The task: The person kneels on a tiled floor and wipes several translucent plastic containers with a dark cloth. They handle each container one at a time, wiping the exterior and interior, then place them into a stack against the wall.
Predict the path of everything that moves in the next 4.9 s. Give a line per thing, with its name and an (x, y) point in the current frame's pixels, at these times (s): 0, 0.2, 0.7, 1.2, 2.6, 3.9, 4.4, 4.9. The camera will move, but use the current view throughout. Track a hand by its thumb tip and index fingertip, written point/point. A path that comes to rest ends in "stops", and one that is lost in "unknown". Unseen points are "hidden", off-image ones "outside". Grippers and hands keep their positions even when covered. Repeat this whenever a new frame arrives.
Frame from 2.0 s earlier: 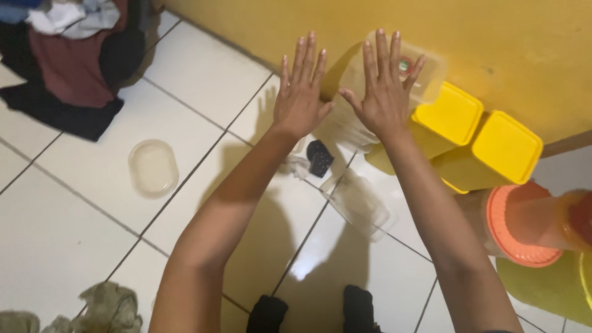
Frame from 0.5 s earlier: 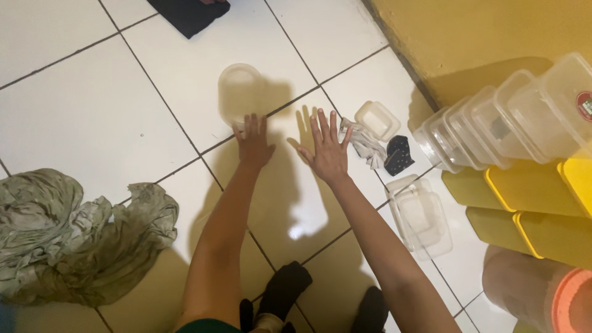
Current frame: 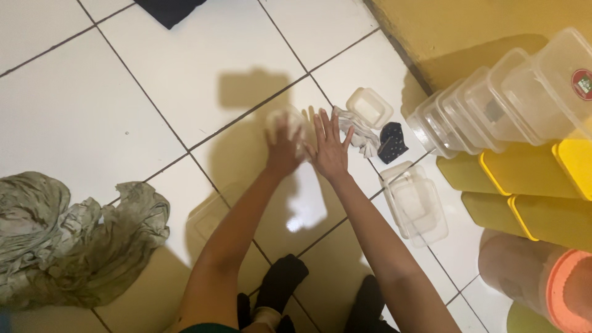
oval translucent plastic container: (285, 129) (293, 132) (314, 145) (323, 150) (334, 155) (359, 148) stops
left hand: (305, 151)/(298, 124) (290, 138)/(272, 112) (311, 146)/(301, 123) (318, 151)/(310, 133) (320, 150)/(319, 139) (348, 182)/(348, 123) (361, 172)/(350, 126) (356, 177)/(346, 130)
right hand: (305, 144)/(317, 114) (307, 151)/(321, 122) (315, 170)/(331, 130) (320, 178)/(331, 131) (332, 156)/(340, 128) (348, 177)/(360, 137) (347, 171)/(362, 138) (358, 159)/(364, 139)

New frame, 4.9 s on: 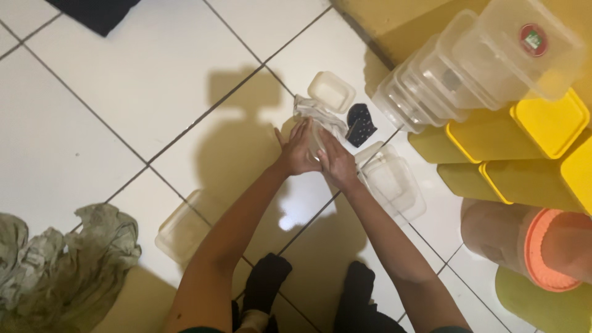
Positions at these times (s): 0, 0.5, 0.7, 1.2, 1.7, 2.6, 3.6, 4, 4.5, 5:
oval translucent plastic container: (316, 142) (314, 144) (311, 143) (313, 143) (317, 145) (320, 145) (323, 150) (324, 154) (330, 154) (330, 147)
left hand: (322, 168)/(306, 122) (324, 165)/(308, 123) (323, 162)/(307, 121) (322, 169)/(306, 122) (325, 163)/(310, 121) (326, 167)/(311, 121) (328, 164)/(315, 120) (320, 144)/(314, 125) (317, 166)/(315, 131) (312, 158)/(309, 119)
right hand: (318, 150)/(321, 129) (318, 148)/(320, 132) (315, 150)/(320, 132) (314, 154)/(320, 132) (321, 146)/(323, 130) (328, 145)/(326, 133) (330, 144)/(331, 135) (326, 149)/(330, 139) (318, 168)/(323, 151) (314, 164)/(317, 144)

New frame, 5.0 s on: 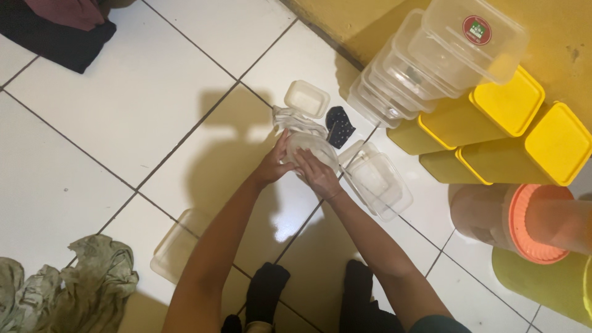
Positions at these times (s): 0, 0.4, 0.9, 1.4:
left hand: (295, 165)/(287, 128) (288, 159)/(279, 130) (279, 157)/(281, 133) (266, 159)/(273, 133)

